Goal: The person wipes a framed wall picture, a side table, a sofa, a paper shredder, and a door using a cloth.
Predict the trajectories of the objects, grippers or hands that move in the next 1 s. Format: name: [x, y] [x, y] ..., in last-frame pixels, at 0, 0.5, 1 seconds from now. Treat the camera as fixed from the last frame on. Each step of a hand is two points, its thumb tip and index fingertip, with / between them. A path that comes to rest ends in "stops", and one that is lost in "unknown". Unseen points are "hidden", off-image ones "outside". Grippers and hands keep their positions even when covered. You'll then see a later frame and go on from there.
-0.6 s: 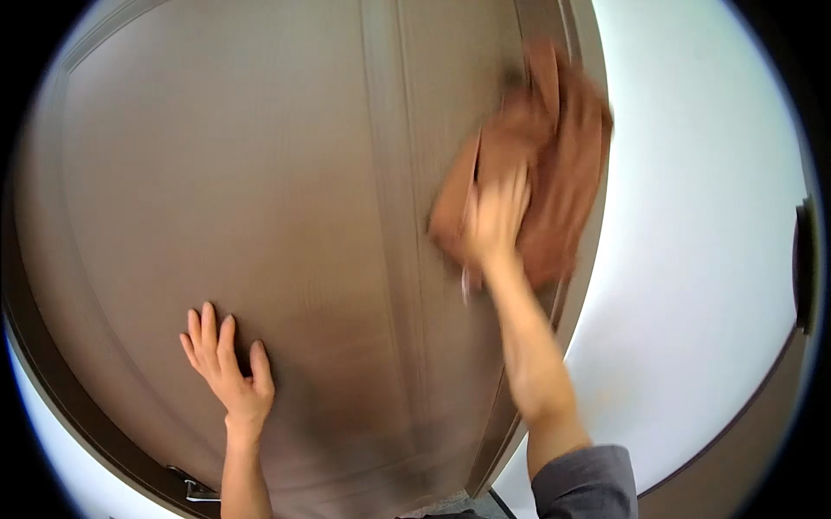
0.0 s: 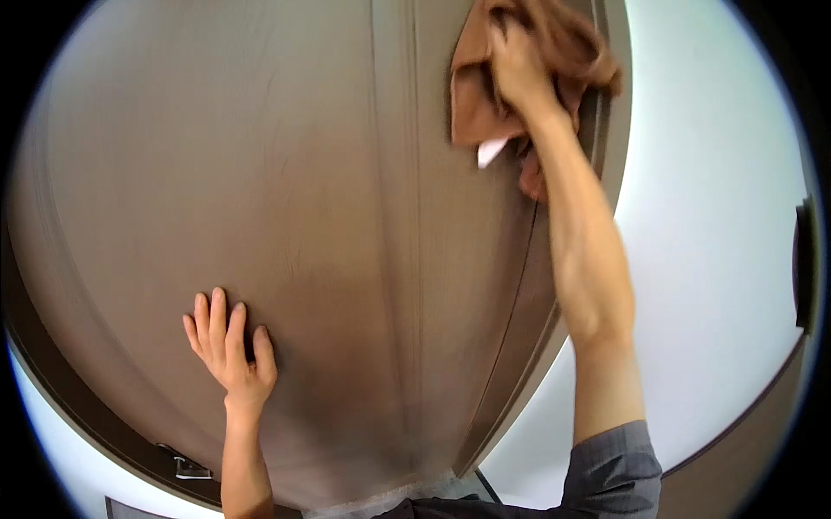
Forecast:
brown cleaning cloth: [530, 75] [546, 289] outside
left hand: [251, 328]/[238, 304] [220, 339]/[209, 315] [282, 294]/[282, 279]
right hand: [493, 29]/[492, 25] [496, 302]/[506, 271] outside

